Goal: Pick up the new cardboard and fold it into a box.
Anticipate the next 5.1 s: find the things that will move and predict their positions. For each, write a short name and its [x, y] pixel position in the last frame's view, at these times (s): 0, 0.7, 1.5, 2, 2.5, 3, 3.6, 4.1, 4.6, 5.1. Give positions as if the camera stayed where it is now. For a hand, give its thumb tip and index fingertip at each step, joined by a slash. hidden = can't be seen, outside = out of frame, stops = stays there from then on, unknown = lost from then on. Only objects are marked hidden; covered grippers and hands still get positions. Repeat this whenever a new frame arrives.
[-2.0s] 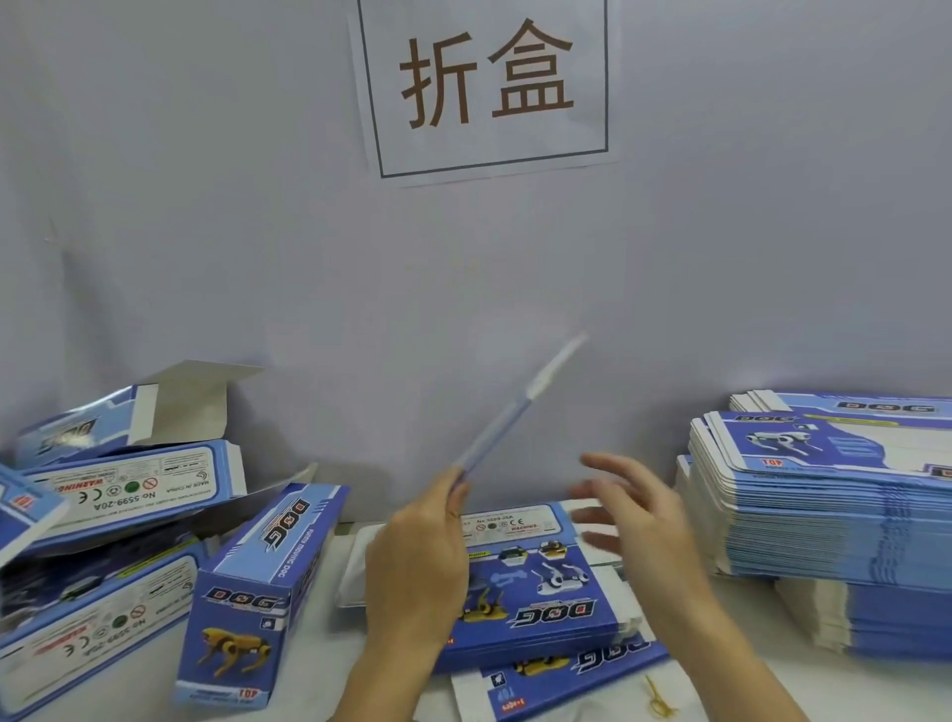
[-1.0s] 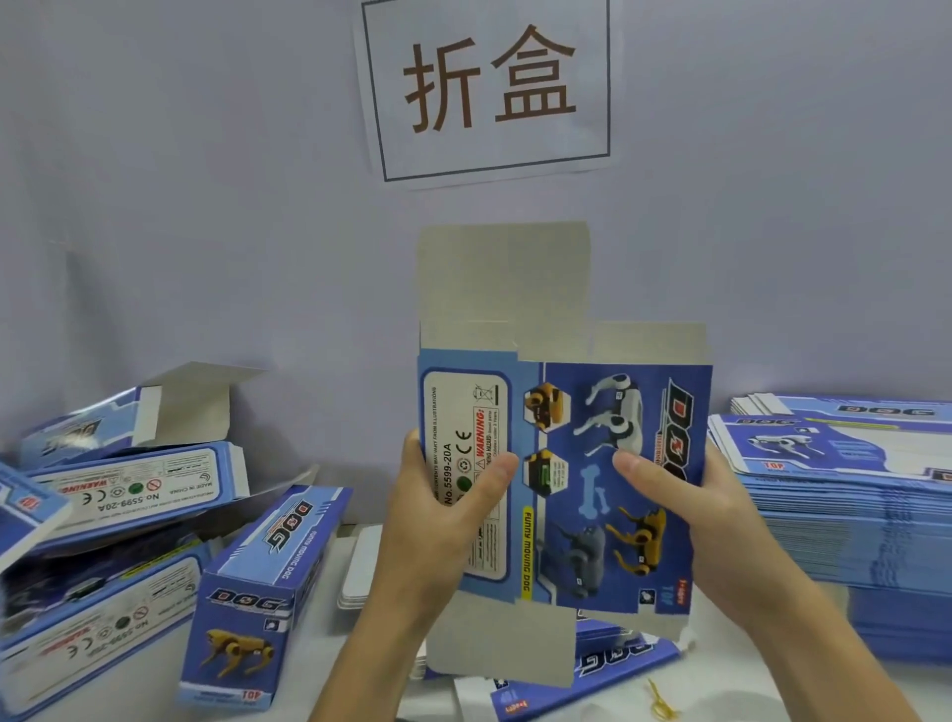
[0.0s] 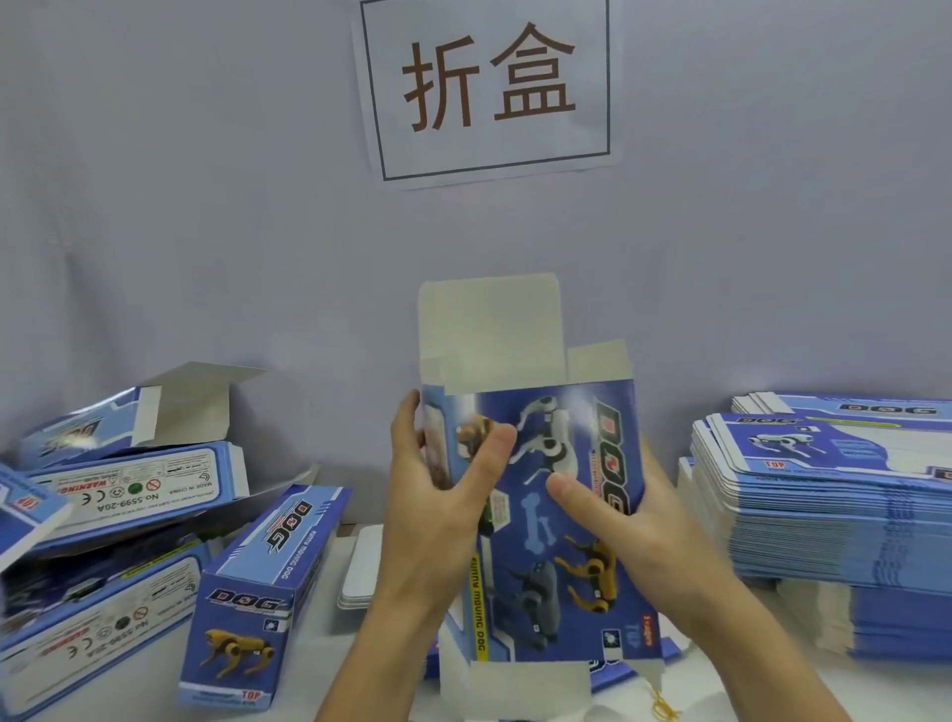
blue DOG toy carton: [538, 514] [579, 546] [553, 535] [558, 537] [555, 534] [563, 530] [566, 534] [568, 531] stops
left hand: [509, 428]/[446, 375] [470, 401]/[497, 427] [482, 431]/[470, 416] [510, 437]/[501, 407] [496, 435]/[499, 401] [485, 419]/[493, 381] [510, 414]/[515, 411] [494, 385]/[525, 399] [510, 420]/[535, 404] [526, 445]/[528, 389]
right hand: [549, 475]/[567, 424] [622, 356]/[563, 370] [606, 420]/[587, 406] [611, 446]/[593, 397] [609, 438]/[591, 389] [633, 404]/[604, 379] [626, 433]/[609, 404] [630, 442]/[608, 411] [645, 445]/[612, 418] [617, 439]/[602, 410]

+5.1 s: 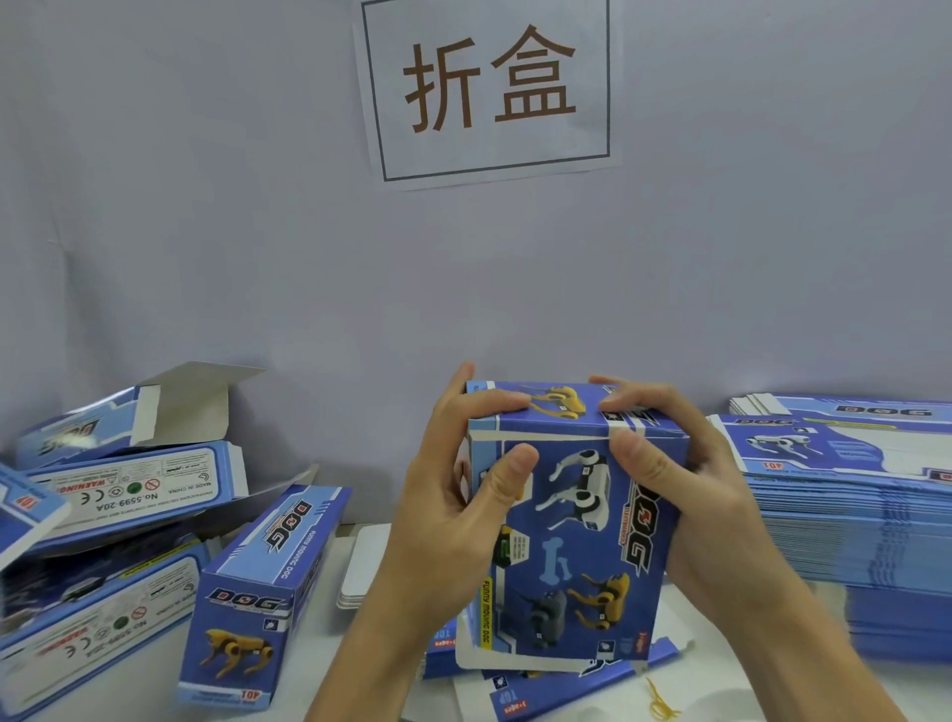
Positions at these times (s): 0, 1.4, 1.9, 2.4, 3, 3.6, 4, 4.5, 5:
blue DOG toy carton: [573, 529] [573, 532] [533, 508] [489, 392] [521, 539] [551, 589] [546, 597] [541, 594] [561, 608]
left hand: [527, 445]/[530, 390] [499, 409]/[530, 419] [499, 421]/[483, 391] [409, 416]/[376, 412] [477, 428]/[442, 402] [480, 449]/[501, 486] [484, 461]/[489, 413] [430, 420]/[457, 413] [460, 428]/[475, 444]
right hand: [618, 440]/[603, 411] [610, 428]/[606, 401] [625, 397]/[635, 344] [509, 465]/[517, 467] [546, 523]/[554, 428] [587, 447]/[568, 481] [592, 484]/[567, 431] [609, 425]/[581, 398] [580, 442]/[558, 425]

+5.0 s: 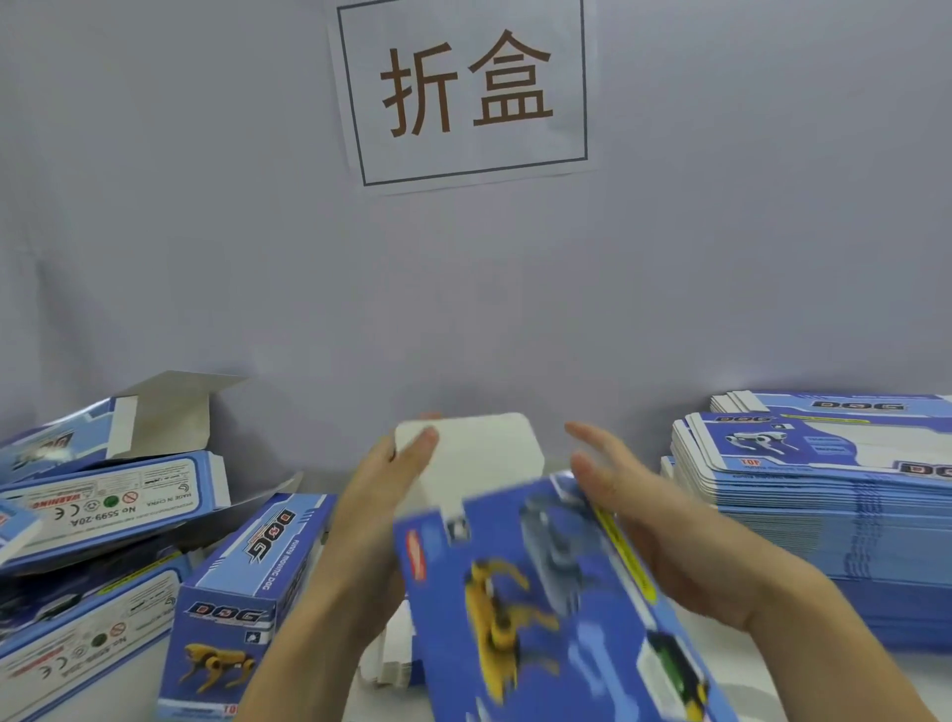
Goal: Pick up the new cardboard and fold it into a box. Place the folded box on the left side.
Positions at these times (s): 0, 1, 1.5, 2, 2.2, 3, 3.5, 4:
blue DOG toy carton: [543, 610] [534, 647] [550, 575] [532, 537] [36, 321] hidden hidden hidden
blue DOG toy carton: [357, 572] [357, 572] [357, 572] [357, 572] [357, 572] [492, 537] [550, 431] [524, 472]
left hand: [440, 433]/[457, 449] [487, 469]/[506, 466] [536, 570]/[519, 520] [476, 530]/[486, 478] [249, 409]/[281, 357] [488, 544]/[501, 539] [565, 497]/[587, 465] [489, 455]/[447, 423]
right hand: [560, 444]/[539, 428] [564, 458]/[552, 453] [720, 410]/[690, 389] [602, 525]/[579, 510] [600, 515]/[575, 503] [625, 509]/[604, 494] [584, 416]/[552, 415] [605, 421]/[619, 356]

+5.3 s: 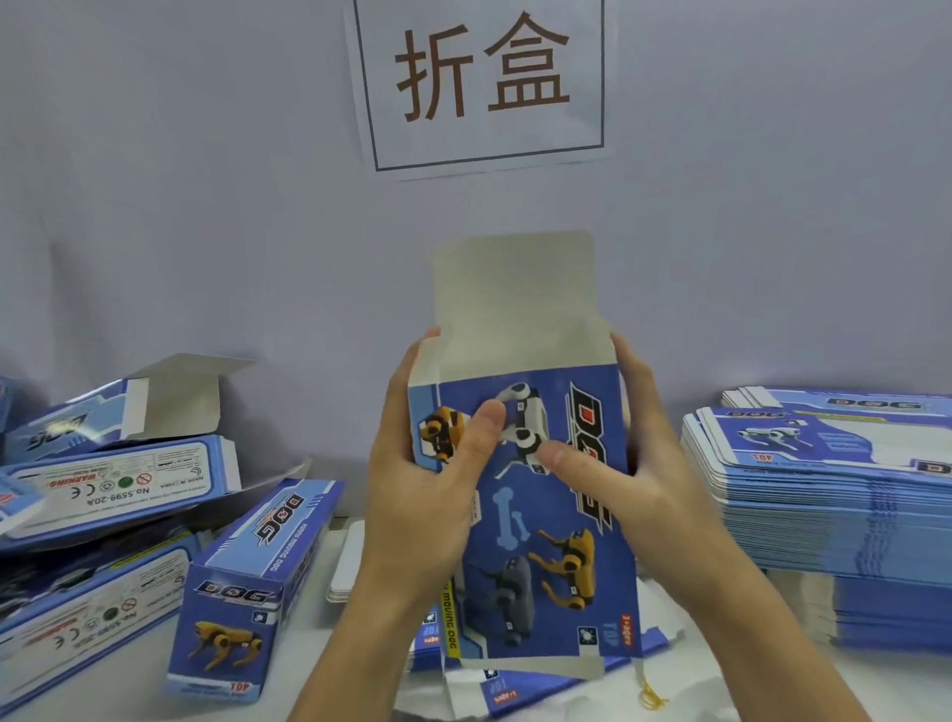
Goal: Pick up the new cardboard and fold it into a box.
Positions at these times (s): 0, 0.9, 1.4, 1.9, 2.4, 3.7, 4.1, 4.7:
blue DOG toy carton: [528, 506] [547, 542] [546, 533] [551, 526] [551, 526] [550, 535] [552, 536] [580, 529]
left hand: [496, 412]/[451, 337] [445, 399]/[470, 388] [503, 422]/[487, 386] [480, 410]/[482, 380] [495, 408]/[486, 380] [450, 382]/[475, 386] [469, 384]/[481, 391] [509, 419]/[517, 392]
right hand: [531, 446]/[593, 323] [626, 399]/[594, 391] [591, 425]/[579, 389] [630, 379]/[582, 369] [616, 405]/[587, 389] [616, 375]/[583, 376] [607, 382]/[590, 393] [635, 400]/[622, 413]

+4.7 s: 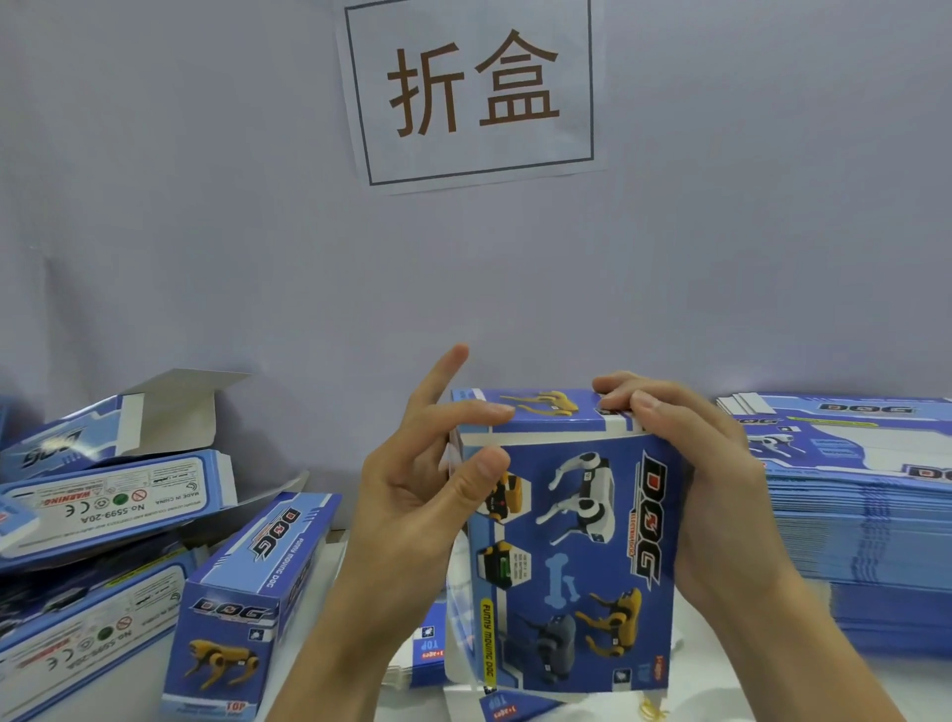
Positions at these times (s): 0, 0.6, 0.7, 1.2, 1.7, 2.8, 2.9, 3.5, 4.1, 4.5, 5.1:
blue DOG toy carton: [573, 543] [569, 541] [571, 540] [425, 404] [583, 406] [544, 609] [539, 609] [533, 604] [544, 614] [550, 640] [573, 630]
left hand: [501, 434]/[509, 407] [474, 414]/[516, 421] [486, 411]/[515, 419] [321, 391]/[286, 401] [536, 461]/[507, 474] [479, 472]/[486, 456] [469, 473]/[434, 412] [446, 449]/[463, 437] [467, 498]/[478, 491] [499, 496]/[509, 488] [491, 479]/[520, 473]
right hand: [626, 412]/[613, 425] [604, 407]/[606, 427] [602, 419]/[603, 427] [534, 413]/[541, 396] [613, 415]/[612, 411] [560, 476]/[554, 470] [562, 478]/[568, 434] [552, 463]/[539, 448] [577, 459]/[545, 461] [560, 506]/[547, 497] [583, 492]/[580, 457]

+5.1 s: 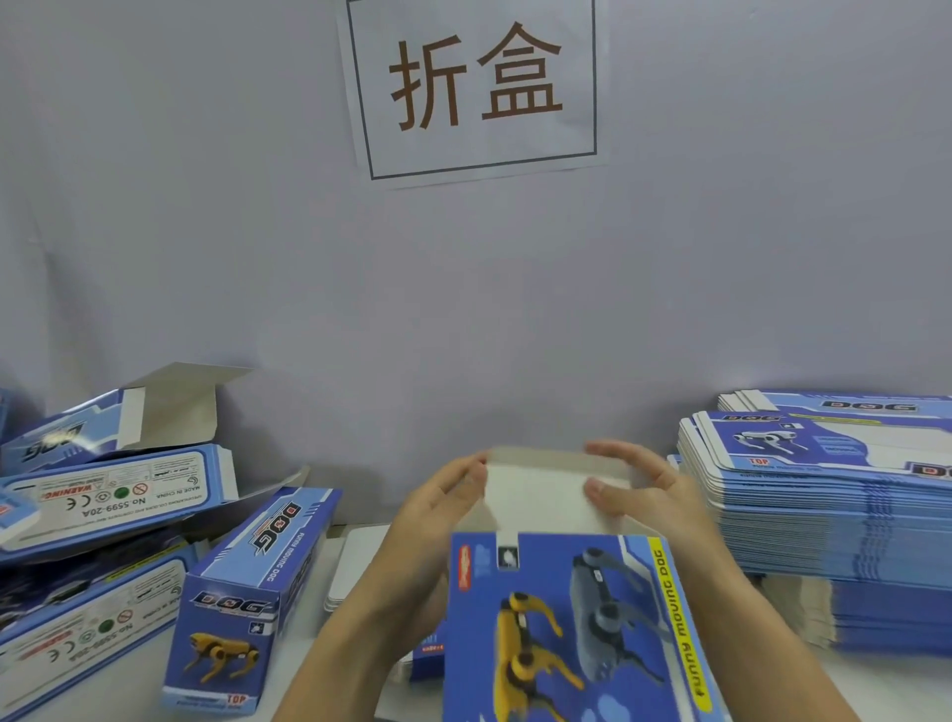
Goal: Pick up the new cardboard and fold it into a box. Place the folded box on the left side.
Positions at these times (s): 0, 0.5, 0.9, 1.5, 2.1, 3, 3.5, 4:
blue DOG toy carton: [573, 625] [522, 600] [81, 396] [107, 471] stops
blue DOG toy carton: [359, 567] [359, 567] [359, 567] [499, 572] [496, 576] [497, 573] [494, 558] [501, 528]
left hand: [492, 474]/[521, 468] [507, 580]/[484, 634] [425, 457]/[397, 415] [509, 629]/[520, 585] [513, 635]/[511, 588] [519, 641]/[534, 594] [503, 602]/[518, 598] [501, 530]/[500, 530]
right hand: [584, 488]/[582, 453] [729, 465]/[675, 448] [694, 460]/[655, 450] [613, 516]/[584, 513] [615, 519]/[588, 514] [606, 526]/[578, 522] [616, 524]/[582, 510] [590, 520]/[560, 546]

